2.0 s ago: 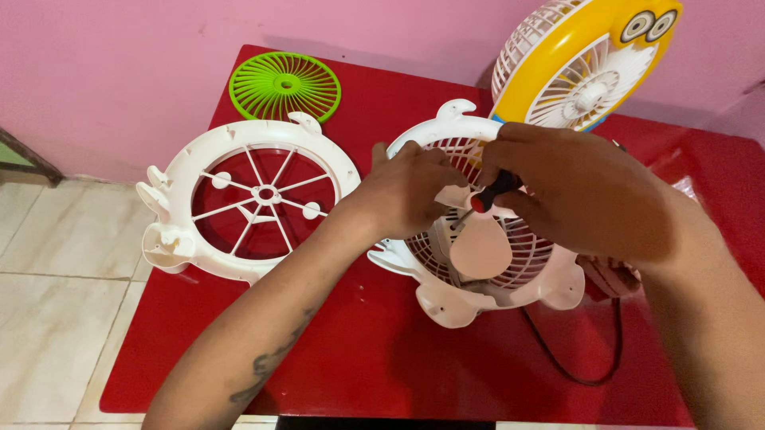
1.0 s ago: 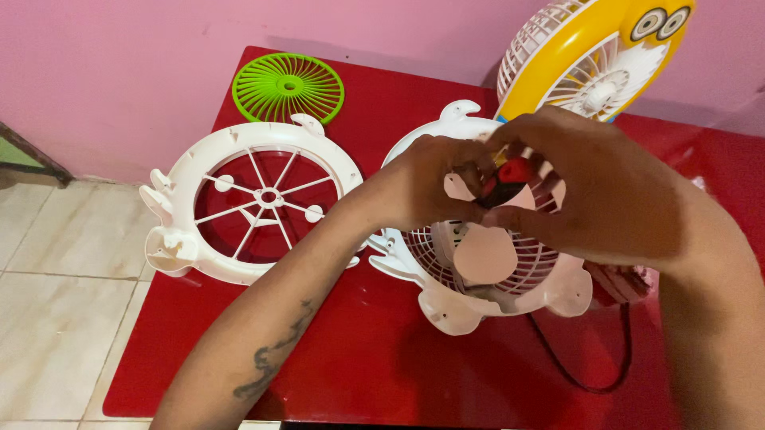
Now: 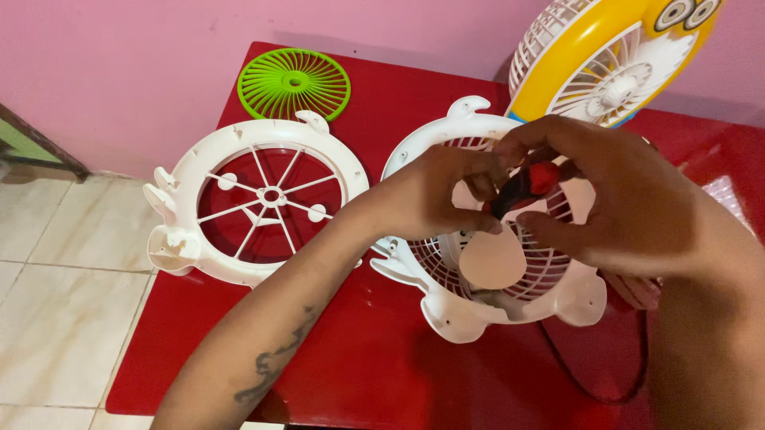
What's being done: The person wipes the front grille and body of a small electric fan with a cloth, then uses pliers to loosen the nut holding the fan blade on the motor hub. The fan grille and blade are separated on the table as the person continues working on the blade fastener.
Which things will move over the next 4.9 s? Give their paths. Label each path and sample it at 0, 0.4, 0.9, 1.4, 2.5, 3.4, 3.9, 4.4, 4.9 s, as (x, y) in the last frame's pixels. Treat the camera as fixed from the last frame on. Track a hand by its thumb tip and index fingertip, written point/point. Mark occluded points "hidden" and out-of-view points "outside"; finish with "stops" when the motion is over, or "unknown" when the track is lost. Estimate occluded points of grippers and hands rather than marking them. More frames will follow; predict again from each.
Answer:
red and black screwdriver: (515, 191) (506, 186) (513, 188) (499, 178) (510, 185) (522, 186) (512, 184) (503, 184) (506, 182)
left hand: (497, 230)/(510, 179) (490, 233)/(506, 208) (497, 228)/(509, 202) (490, 224)/(502, 202) (492, 232)/(486, 207) (496, 229)/(492, 198) (492, 225)/(488, 199) (491, 230)/(479, 201) (487, 227)/(473, 200)
right hand: (518, 223)/(507, 163) (511, 217)/(497, 160) (523, 213)/(512, 148) (523, 197)/(512, 125) (494, 222)/(494, 140) (487, 218)/(510, 152) (496, 212)/(526, 138) (492, 213)/(500, 151) (493, 211)/(504, 151)

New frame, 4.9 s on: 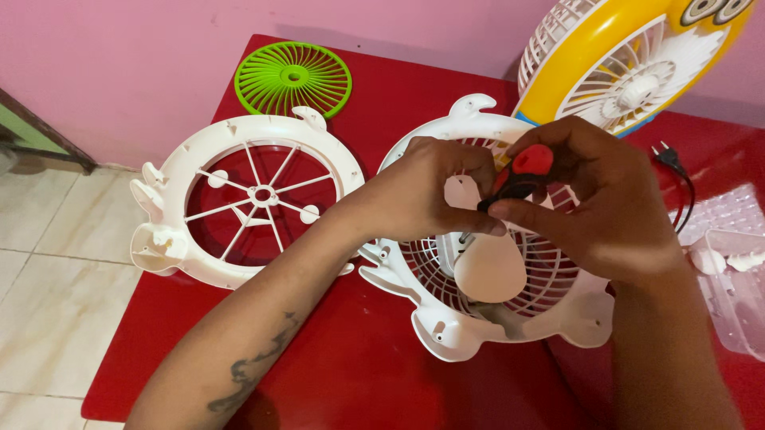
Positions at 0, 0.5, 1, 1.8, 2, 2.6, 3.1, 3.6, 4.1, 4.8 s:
red and black screwdriver: (512, 183) (519, 174) (506, 185) (549, 159) (590, 188) (560, 187) (559, 192) (547, 199) (541, 188) (528, 197)
white fan housing with motor and blade: (489, 232) (489, 232) (489, 232) (492, 226) (491, 224) (491, 214) (491, 220) stops
left hand: (491, 230)/(477, 201) (490, 221)/(495, 202) (494, 231)/(485, 199) (496, 280)/(507, 176) (490, 291)/(500, 185) (478, 287)/(493, 187) (495, 286)/(487, 177) (465, 311)/(503, 206) (508, 234)/(531, 187) (515, 236)/(508, 199)
right hand: (497, 213)/(511, 151) (518, 193)/(513, 146) (501, 215)/(506, 153) (551, 187)/(553, 129) (597, 209)/(596, 152) (561, 213)/(566, 165) (555, 217)/(560, 176) (547, 225)/(541, 179) (520, 217)/(532, 182) (532, 229)/(537, 181)

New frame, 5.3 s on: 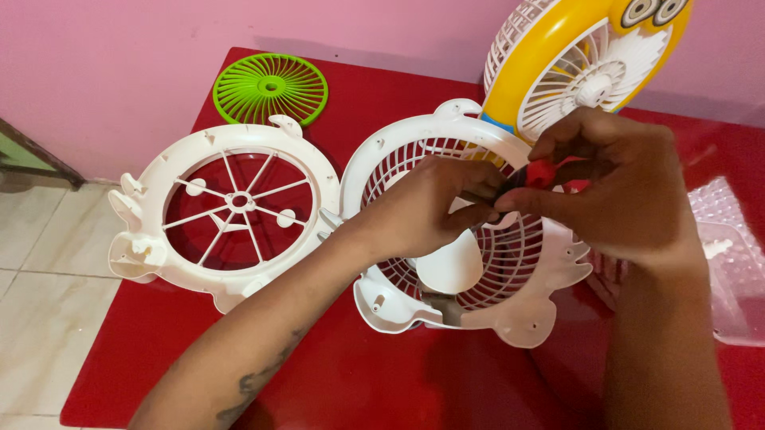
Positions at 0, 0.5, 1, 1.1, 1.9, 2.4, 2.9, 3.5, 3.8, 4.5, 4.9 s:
red and black screwdriver: (519, 186) (506, 182) (514, 186) (511, 183) (501, 192) (508, 199) (494, 185) (492, 177) (496, 178) (505, 185) (495, 180)
left hand: (488, 215)/(502, 191) (498, 224)/(506, 183) (496, 220)/(507, 182) (495, 222)/(495, 194) (498, 244)/(493, 190) (461, 264)/(471, 216) (482, 217)/(495, 176) (486, 213)/(492, 171) (496, 226)/(499, 178) (494, 222)/(509, 179) (492, 223)/(491, 185)
right hand: (512, 205)/(534, 156) (510, 220)/(508, 152) (534, 214)/(524, 157) (521, 219)/(519, 150) (505, 215)/(517, 163) (502, 214)/(507, 165) (494, 224)/(495, 159) (495, 208)/(509, 139) (502, 197)/(504, 141) (514, 219)/(492, 150) (504, 205)/(512, 155)

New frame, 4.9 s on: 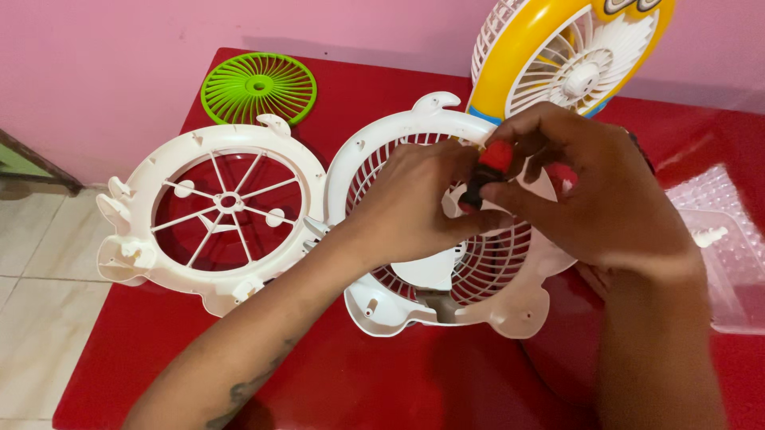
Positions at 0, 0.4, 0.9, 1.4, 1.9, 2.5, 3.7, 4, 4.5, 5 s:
red and black screwdriver: (484, 177) (483, 172) (487, 173) (481, 169) (490, 172) (494, 176) (495, 178) (497, 184) (498, 169) (473, 174)
left hand: (483, 220)/(481, 182) (481, 216)/(475, 183) (477, 222)/(481, 189) (473, 219)/(478, 189) (482, 222)/(483, 194) (481, 223)/(495, 193) (475, 229)/(471, 195) (474, 223)/(493, 193) (475, 216)/(479, 187) (474, 225)/(475, 184)
right hand: (493, 201)/(500, 150) (492, 203)/(491, 140) (498, 209)/(496, 140) (493, 196)/(490, 125) (489, 191)/(494, 145) (495, 203)/(483, 144) (472, 211)/(486, 142) (494, 218)/(484, 142) (483, 198)/(503, 131) (470, 205)/(504, 146)

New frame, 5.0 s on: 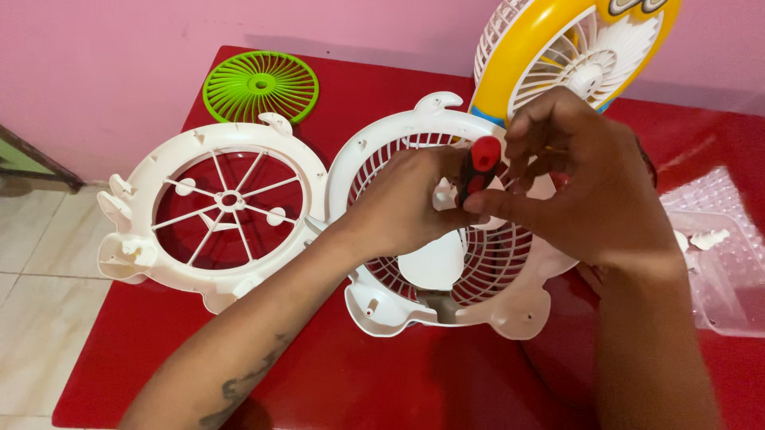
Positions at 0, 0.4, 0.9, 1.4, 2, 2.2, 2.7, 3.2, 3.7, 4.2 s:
red and black screwdriver: (478, 173) (482, 172) (480, 169) (484, 171) (483, 173) (489, 171) (490, 171) (501, 215) (487, 241) (486, 230)
left hand: (478, 224)/(480, 183) (484, 221)/(485, 183) (477, 222)/(474, 193) (473, 221)/(478, 191) (476, 224)/(478, 190) (475, 225)/(477, 190) (476, 225)/(481, 187) (436, 266)/(475, 224) (460, 276)/(485, 243) (475, 266)/(460, 241)
right hand: (475, 204)/(510, 145) (500, 197)/(494, 142) (485, 206)/(482, 132) (484, 206)/(482, 131) (471, 204)/(479, 133) (480, 194)/(471, 127) (485, 192)/(474, 121) (500, 236)/(493, 165) (482, 261)/(476, 196) (476, 249)/(511, 204)

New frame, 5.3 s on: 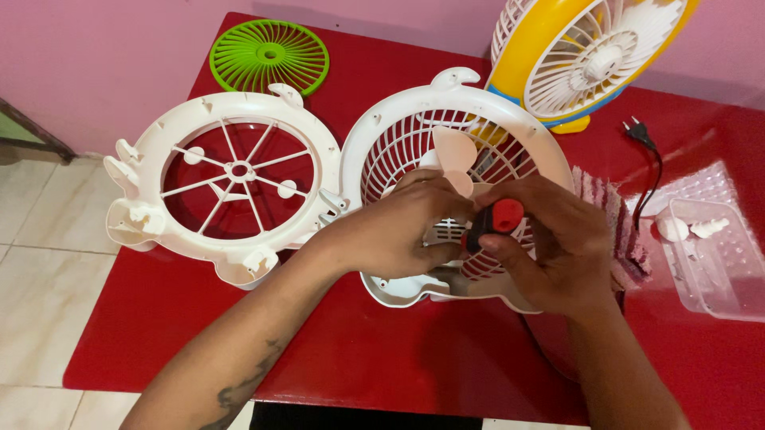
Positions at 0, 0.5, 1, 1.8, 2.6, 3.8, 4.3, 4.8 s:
red and black screwdriver: (490, 223) (490, 213) (505, 211) (559, 203) (728, 200) (493, 217) (477, 236) (485, 233)
white fan housing with motor and blade: (454, 193) (454, 193) (454, 193) (457, 194) (268, 191) (268, 191) (268, 191) (455, 206)
left hand: (459, 261)/(475, 234) (475, 270)/(485, 222) (469, 252)/(493, 199) (441, 254)/(461, 224) (533, 192)/(546, 187) (439, 228)/(449, 217) (448, 261)/(476, 225) (470, 271)/(470, 239)
right hand: (477, 236)/(489, 197) (493, 227)/(508, 187) (511, 217)/(531, 180) (599, 202)/(614, 169) outside (511, 221)/(532, 178) (481, 254)/(484, 206) (495, 257)/(477, 201)

